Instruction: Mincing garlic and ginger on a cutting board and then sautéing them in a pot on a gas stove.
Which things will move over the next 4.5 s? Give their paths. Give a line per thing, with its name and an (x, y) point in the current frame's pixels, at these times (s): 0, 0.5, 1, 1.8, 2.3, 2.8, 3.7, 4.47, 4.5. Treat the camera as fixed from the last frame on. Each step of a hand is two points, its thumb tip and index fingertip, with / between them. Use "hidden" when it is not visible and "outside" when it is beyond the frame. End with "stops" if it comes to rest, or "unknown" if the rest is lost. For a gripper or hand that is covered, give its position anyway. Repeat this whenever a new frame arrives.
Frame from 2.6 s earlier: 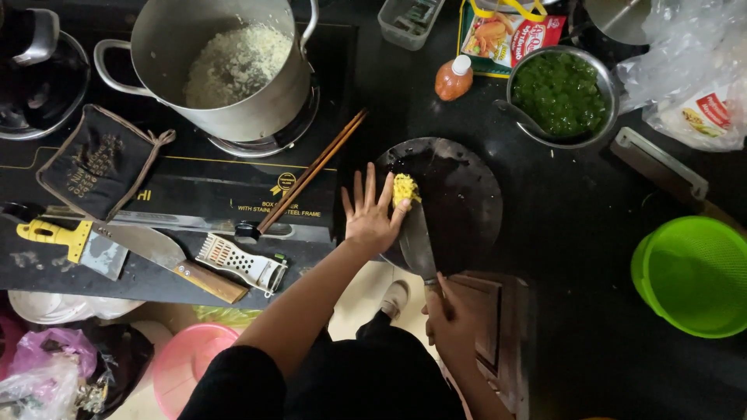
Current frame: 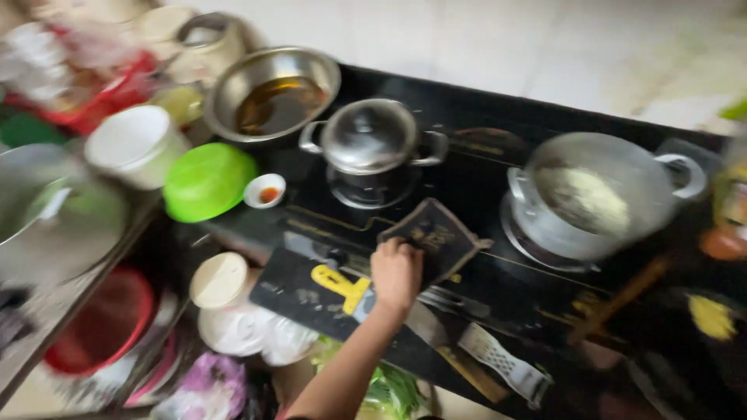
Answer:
large dark-bladed knife with wooden handle: hidden (746, 390) (746, 390) (746, 390) outside outside (571, 246) (540, 237) (538, 239)
pair of wooden chopsticks: (620, 301) (620, 301) (620, 301) (620, 301) (620, 301) (620, 301) (746, 294) (688, 233) (692, 232)
pile of minced yellow ginger: (711, 317) (711, 317) (711, 317) (711, 317) outside (741, 210) (584, 181) (589, 196) (589, 196)
left hand: (420, 257)/(411, 257) (458, 304)/(444, 273) (506, 399)/(492, 356) (493, 329)/(497, 297) (661, 410)/(665, 395) outside (594, 265)/(592, 264) (567, 254)/(559, 261) (562, 255)/(555, 259)

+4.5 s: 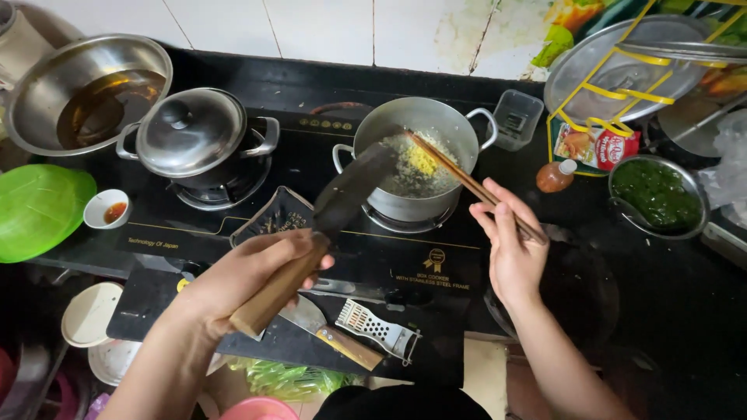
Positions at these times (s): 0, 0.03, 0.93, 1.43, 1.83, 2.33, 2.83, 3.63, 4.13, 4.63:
large dark-bladed knife with wooden handle: (328, 218) (326, 220) (536, 306) (550, 290) (541, 293) stops
pair of wooden chopsticks: (473, 186) (475, 185) (658, 219) (584, 210) (439, 154) (476, 134) (457, 147) (429, 159) (446, 166) (471, 168)
pile of minced yellow ginger: (423, 159) (423, 159) (423, 159) (423, 159) (423, 159) (423, 159) (417, 157) (411, 148) (406, 155) (411, 160)
left hand: (313, 239)/(333, 242) (309, 241)/(329, 241) (541, 352)/(532, 339) (584, 352)/(561, 318) (316, 244)/(317, 226) (309, 231)/(291, 209) (303, 215)/(272, 211) (286, 210)/(263, 219) (281, 208)/(261, 218) (281, 207)/(262, 218)
right hand: (499, 206)/(494, 188) (502, 207)/(499, 190) (733, 262)/(742, 241) (641, 224)/(633, 206) (432, 146)/(426, 135) (469, 126)/(452, 111) (458, 133)/(448, 126) (427, 155)/(417, 147) (436, 156)/(429, 139) (460, 159)/(451, 140)

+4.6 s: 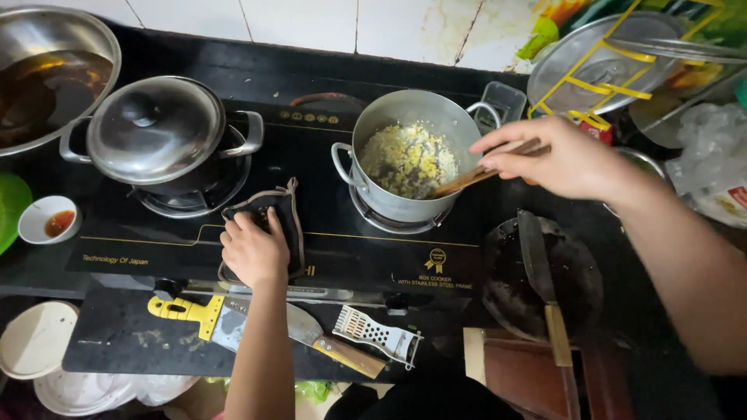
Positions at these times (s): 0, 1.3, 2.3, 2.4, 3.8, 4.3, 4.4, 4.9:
pair of wooden chopsticks: (490, 168) (435, 173) (446, 136) (446, 161) (479, 168) (484, 146) (473, 144) (485, 149)
right hand: (490, 161)/(477, 140) (435, 171)/(419, 166) (457, 148)/(433, 144) (452, 167)/(428, 163) (477, 157)/(456, 159) (488, 121)/(480, 114) (503, 110)/(495, 99) (489, 125)/(476, 117)

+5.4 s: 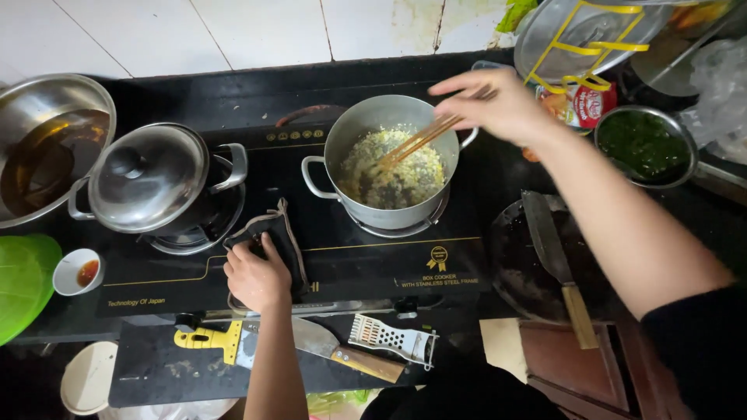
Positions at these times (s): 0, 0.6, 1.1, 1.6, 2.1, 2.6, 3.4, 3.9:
pair of wooden chopsticks: (432, 131) (410, 151) (410, 121) (438, 136) (436, 138) (443, 153) (406, 182) (424, 170)
right hand: (442, 114)/(432, 92) (412, 135)/(405, 116) (422, 106)/(411, 95) (431, 125)/(420, 114) (428, 129)/(420, 121) (444, 156)/(432, 144) (412, 169)/(399, 157) (431, 153)/(417, 141)

